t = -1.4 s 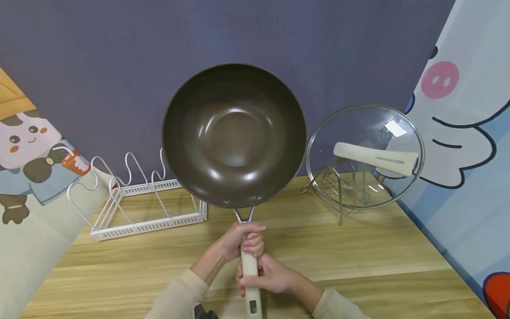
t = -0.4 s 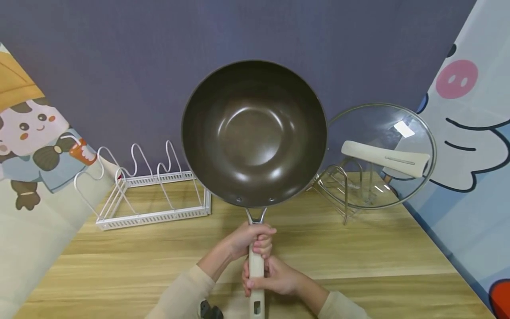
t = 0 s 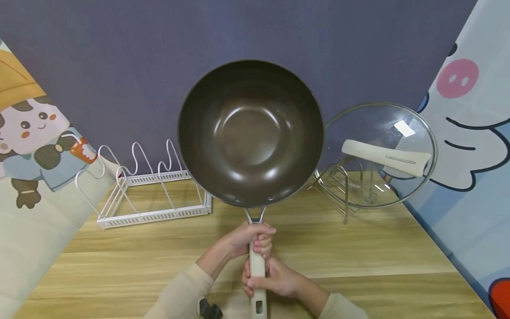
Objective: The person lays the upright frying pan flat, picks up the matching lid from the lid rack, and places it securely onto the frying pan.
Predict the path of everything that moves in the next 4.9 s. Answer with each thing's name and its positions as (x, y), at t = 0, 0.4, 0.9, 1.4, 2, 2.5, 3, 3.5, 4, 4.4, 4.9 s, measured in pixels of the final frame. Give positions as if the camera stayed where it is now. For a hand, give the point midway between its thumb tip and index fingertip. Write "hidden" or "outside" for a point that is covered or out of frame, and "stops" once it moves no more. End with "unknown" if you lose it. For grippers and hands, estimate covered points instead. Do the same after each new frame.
dark frying pan with cream handle: (250, 136) (249, 141) (250, 146) (255, 151) (253, 158) (256, 160) (256, 165) (257, 171) (258, 179) (259, 182) (259, 186)
left hand: (269, 237) (269, 236) (271, 238) (272, 240) (272, 242) (272, 243) (272, 244) (271, 245) stops
right hand: (249, 283) (251, 285) (254, 287) (255, 289) stops

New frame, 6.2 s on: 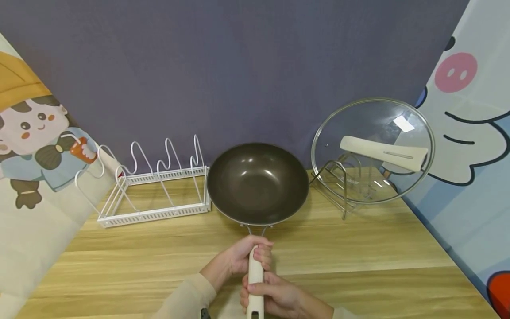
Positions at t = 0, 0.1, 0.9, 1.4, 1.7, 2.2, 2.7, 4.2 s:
right hand: (249, 291) (249, 291) (247, 288) (247, 281) (247, 279) stops

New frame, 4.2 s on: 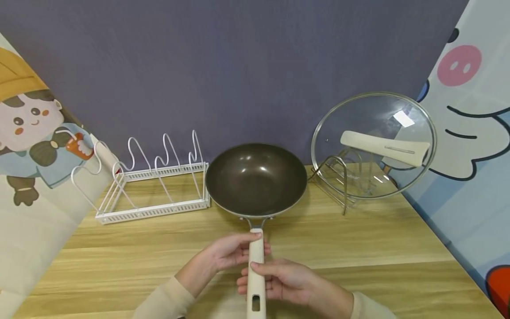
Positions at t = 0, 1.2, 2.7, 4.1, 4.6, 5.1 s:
left hand: (266, 240) (263, 243) (251, 252) stops
right hand: (247, 272) (250, 268) (309, 200) (310, 176) stops

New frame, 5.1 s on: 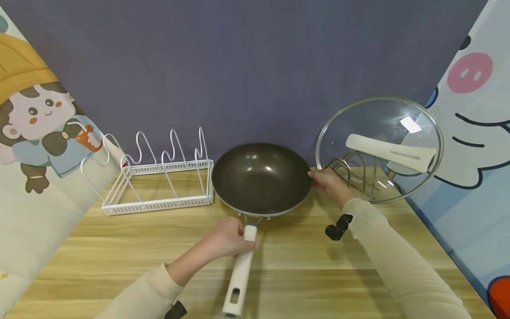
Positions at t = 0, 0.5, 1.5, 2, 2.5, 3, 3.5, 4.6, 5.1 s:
left hand: (254, 250) (251, 246) (243, 249) (244, 252) (244, 250) (244, 251) (242, 251) (231, 244) (225, 242)

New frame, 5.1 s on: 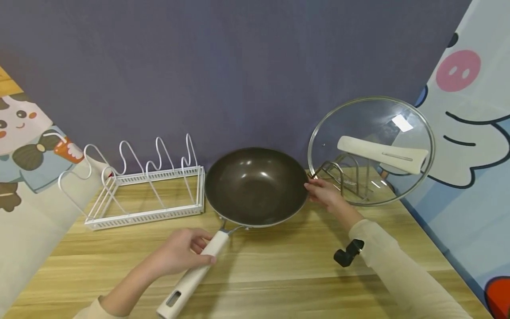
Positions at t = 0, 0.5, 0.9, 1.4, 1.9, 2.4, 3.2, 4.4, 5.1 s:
left hand: (215, 255) (215, 254) (209, 251) (206, 248) (200, 244) (192, 238) (184, 241) (180, 242) (178, 241)
right hand: (309, 183) (309, 182) (311, 180) (311, 180) (310, 182) (311, 182) (308, 190) (308, 194) (308, 194)

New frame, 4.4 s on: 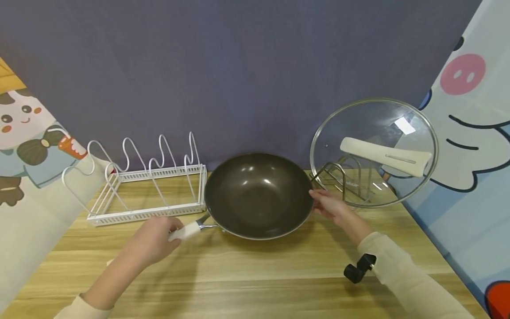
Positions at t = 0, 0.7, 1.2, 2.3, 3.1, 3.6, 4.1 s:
left hand: (182, 240) (181, 239) (181, 236) (179, 234) (178, 228) (178, 224) (179, 221)
right hand: (310, 194) (311, 195) (312, 196) (311, 199) (312, 204) (312, 206) (314, 208)

